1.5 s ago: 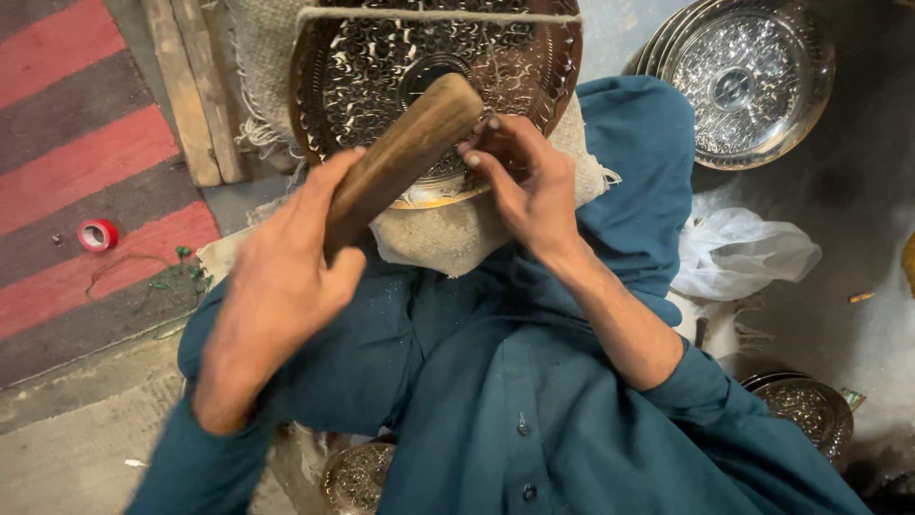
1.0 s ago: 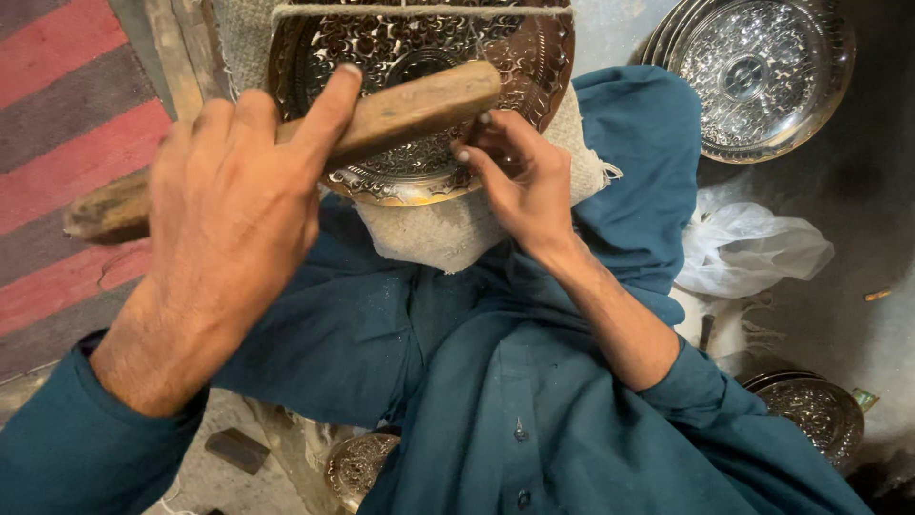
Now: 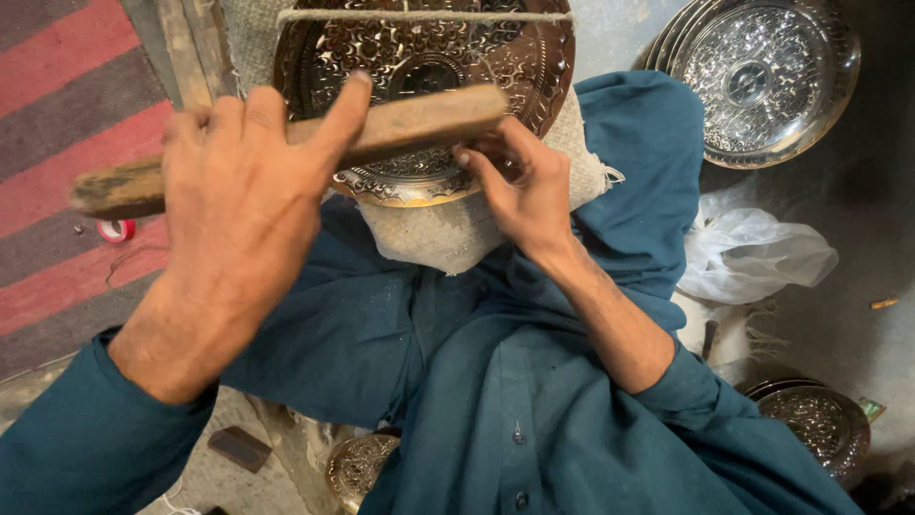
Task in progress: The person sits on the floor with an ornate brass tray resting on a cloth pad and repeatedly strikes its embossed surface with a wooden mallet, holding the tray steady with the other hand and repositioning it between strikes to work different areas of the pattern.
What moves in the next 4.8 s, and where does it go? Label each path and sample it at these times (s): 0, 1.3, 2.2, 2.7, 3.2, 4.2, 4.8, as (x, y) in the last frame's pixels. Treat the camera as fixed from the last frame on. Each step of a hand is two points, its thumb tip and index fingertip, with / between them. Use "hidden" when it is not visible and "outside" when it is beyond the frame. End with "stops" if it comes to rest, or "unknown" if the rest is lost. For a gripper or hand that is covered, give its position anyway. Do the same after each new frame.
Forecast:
wooden mallet stick: (293, 152) (286, 159) (359, 141) (314, 165) (347, 139) (306, 158) (340, 164)
left hand: (306, 149)/(357, 68) (303, 157)/(348, 65) (337, 199)/(355, 77) (315, 172)/(361, 80) (323, 179)/(348, 79) (308, 154)/(360, 68) (322, 202)/(343, 103)
right hand: (466, 154)/(473, 124) (469, 147)/(471, 129) (475, 151)/(484, 115) (471, 148)/(481, 113) (472, 149)/(479, 122) (474, 150)/(478, 130) (483, 149)/(489, 113)

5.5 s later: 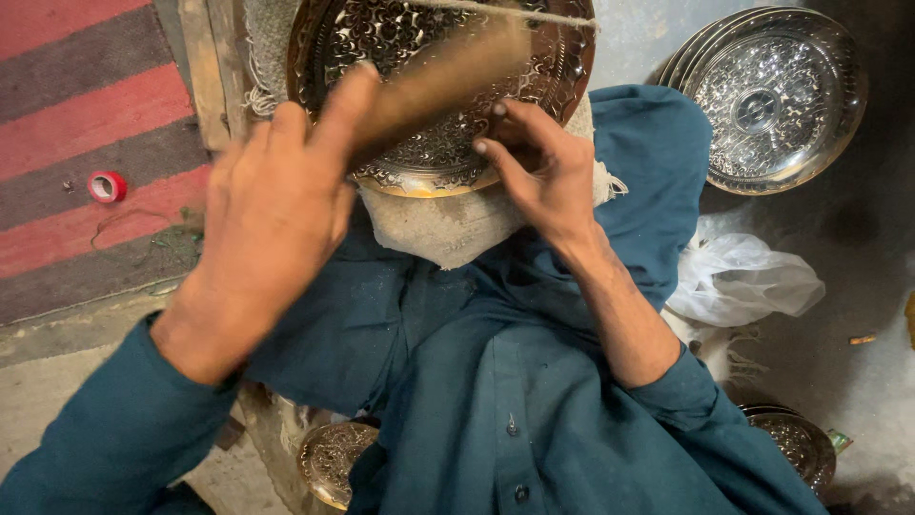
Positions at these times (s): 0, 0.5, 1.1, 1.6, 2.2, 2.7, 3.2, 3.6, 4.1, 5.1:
wooden mallet stick: (360, 126) (339, 133) (346, 128) (311, 147) (337, 151) (361, 125) (350, 140) (338, 138) (321, 147) (351, 151)
small metal chisel: (490, 122) (492, 123) (495, 119) (504, 114) (499, 118) (495, 121) (498, 120) (500, 120) (509, 115) hidden
left hand: (324, 159)/(368, 74) (330, 157)/(360, 65) (326, 164)/(359, 59) (308, 154)/(348, 70) (338, 171)/(366, 66) (326, 153)/(367, 73) (329, 160)/(367, 72) (329, 155)/(363, 60) (311, 157)/(355, 71) (339, 166)/(372, 77)
right hand: (479, 141)/(493, 101) (482, 143)/(488, 106) (488, 141)/(497, 112) (492, 140)/(500, 105) (491, 140)/(502, 99) (488, 140)/(499, 98) (494, 144)/(498, 116) (492, 138)/(501, 102) stops

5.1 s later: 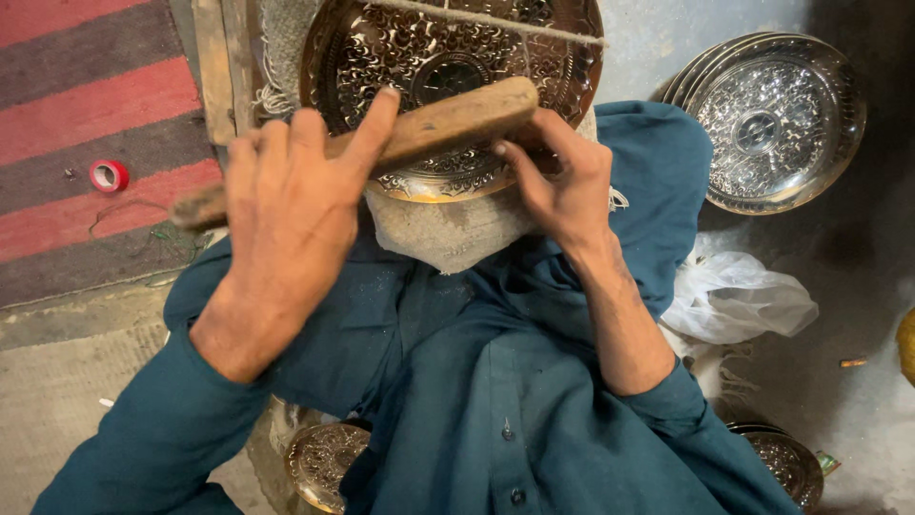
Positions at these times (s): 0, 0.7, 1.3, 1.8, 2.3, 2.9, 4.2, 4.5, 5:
wooden mallet stick: (357, 153) (374, 124) (371, 115) (369, 143) (379, 145) (391, 135) (365, 150) (375, 133) (383, 151)
small metal chisel: hidden (507, 126) (509, 123) (513, 124) (519, 122) (526, 117) hidden (521, 117) (527, 115)
left hand: (344, 167)/(383, 81) (331, 155)/(379, 77) (344, 172)/(364, 61) (341, 181)/(368, 85) (356, 195)/(379, 90) (360, 176)/(390, 82) (345, 162)/(385, 80) (347, 168)/(377, 75) (367, 200)/(378, 103)
right hand: (504, 145)/(515, 115) (505, 146)/(513, 112) (508, 141)/(517, 107) (511, 144)/(521, 106) (516, 140)/(527, 102) (517, 137)/(533, 107) (520, 135)/(530, 96) (518, 133)/(528, 108) (526, 129)/(538, 89)

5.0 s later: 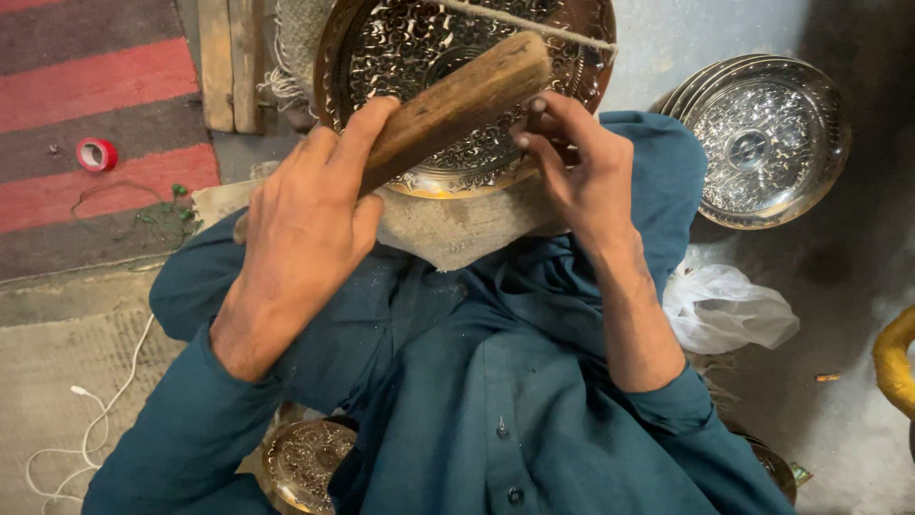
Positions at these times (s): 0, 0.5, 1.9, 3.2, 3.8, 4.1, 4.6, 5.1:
wooden mallet stick: (386, 145) (396, 130) (390, 121) (388, 121) (400, 130) (381, 155) (393, 132) (388, 127)
left hand: (367, 193)/(385, 95) (362, 172)/(393, 75) (346, 154)/(394, 78) (384, 176)/(371, 77) (372, 175)/(392, 80) (365, 169)/(395, 84) (357, 168)/(391, 86) (350, 160)/(387, 76)

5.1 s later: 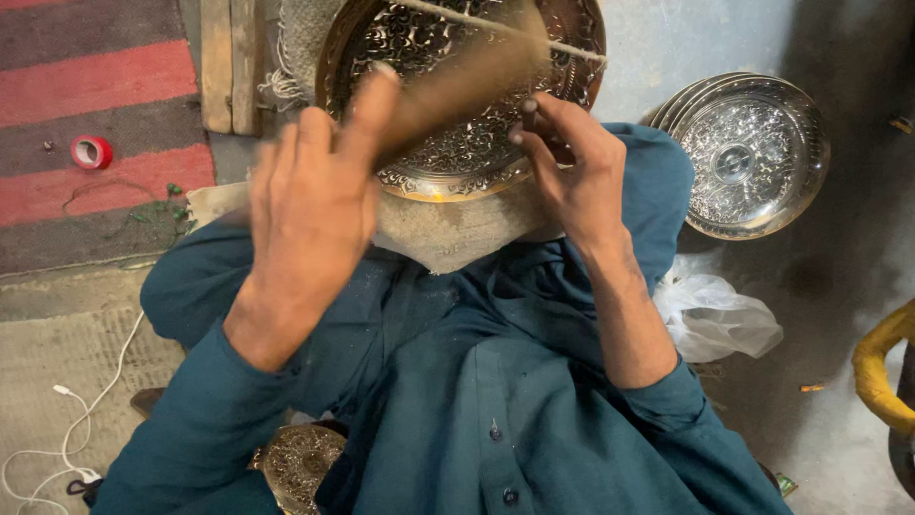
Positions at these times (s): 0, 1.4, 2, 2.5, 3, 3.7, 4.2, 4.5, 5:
wooden mallet stick: (386, 129) (382, 333) (382, 333) (387, 331) (373, 330) (362, 134) (405, 81) (357, 92) (417, 80)
small metal chisel: (523, 119) (622, 49) (667, 101) (528, 158) (496, 144) (488, 145) (482, 145) stops
left hand: (347, 162)/(386, 81) (367, 135)/(352, 120) (291, 140)/(276, 106) (405, 328)/(397, 317) (373, 344)/(387, 324) (343, 181)/(377, 93) (347, 144)/(394, 55) (323, 121)/(396, 56) (336, 146)/(389, 43)
right hand: (520, 135)/(531, 96) (606, 41)/outside (646, 99)/(664, 80) (517, 173)/(531, 141) (484, 160)/(493, 140) (471, 150)/(485, 128) (471, 163)/(483, 140) stops

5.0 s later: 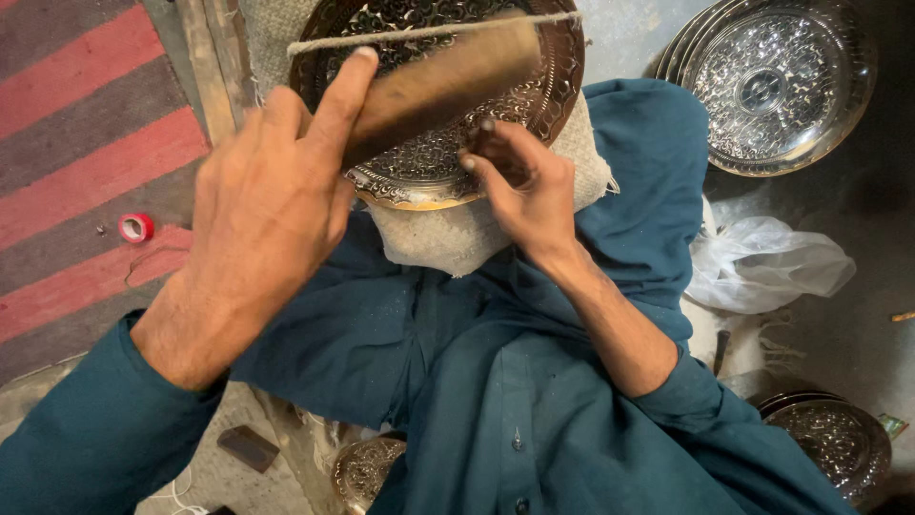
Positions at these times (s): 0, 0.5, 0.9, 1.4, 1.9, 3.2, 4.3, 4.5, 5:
wooden mallet stick: (355, 129) (304, 150) (303, 148) (322, 152) (348, 157) (306, 157) (319, 163) (316, 171) (353, 152)
left hand: (337, 177)/(361, 66) (324, 142)/(376, 71) (321, 140)/(375, 67) (323, 145)/(382, 67) (338, 211)/(355, 102) (310, 158)/(363, 77) (305, 165)/(370, 91) (298, 168)/(349, 87) (337, 190)/(359, 96)
right hand: (473, 158)/(480, 132) (472, 161)/(475, 137) (473, 160)/(476, 137) (473, 158)/(480, 136) (475, 152)/(477, 130) (465, 148)/(473, 104) (473, 154)/(475, 129) (472, 145)/(478, 107) (477, 147)/(485, 104)

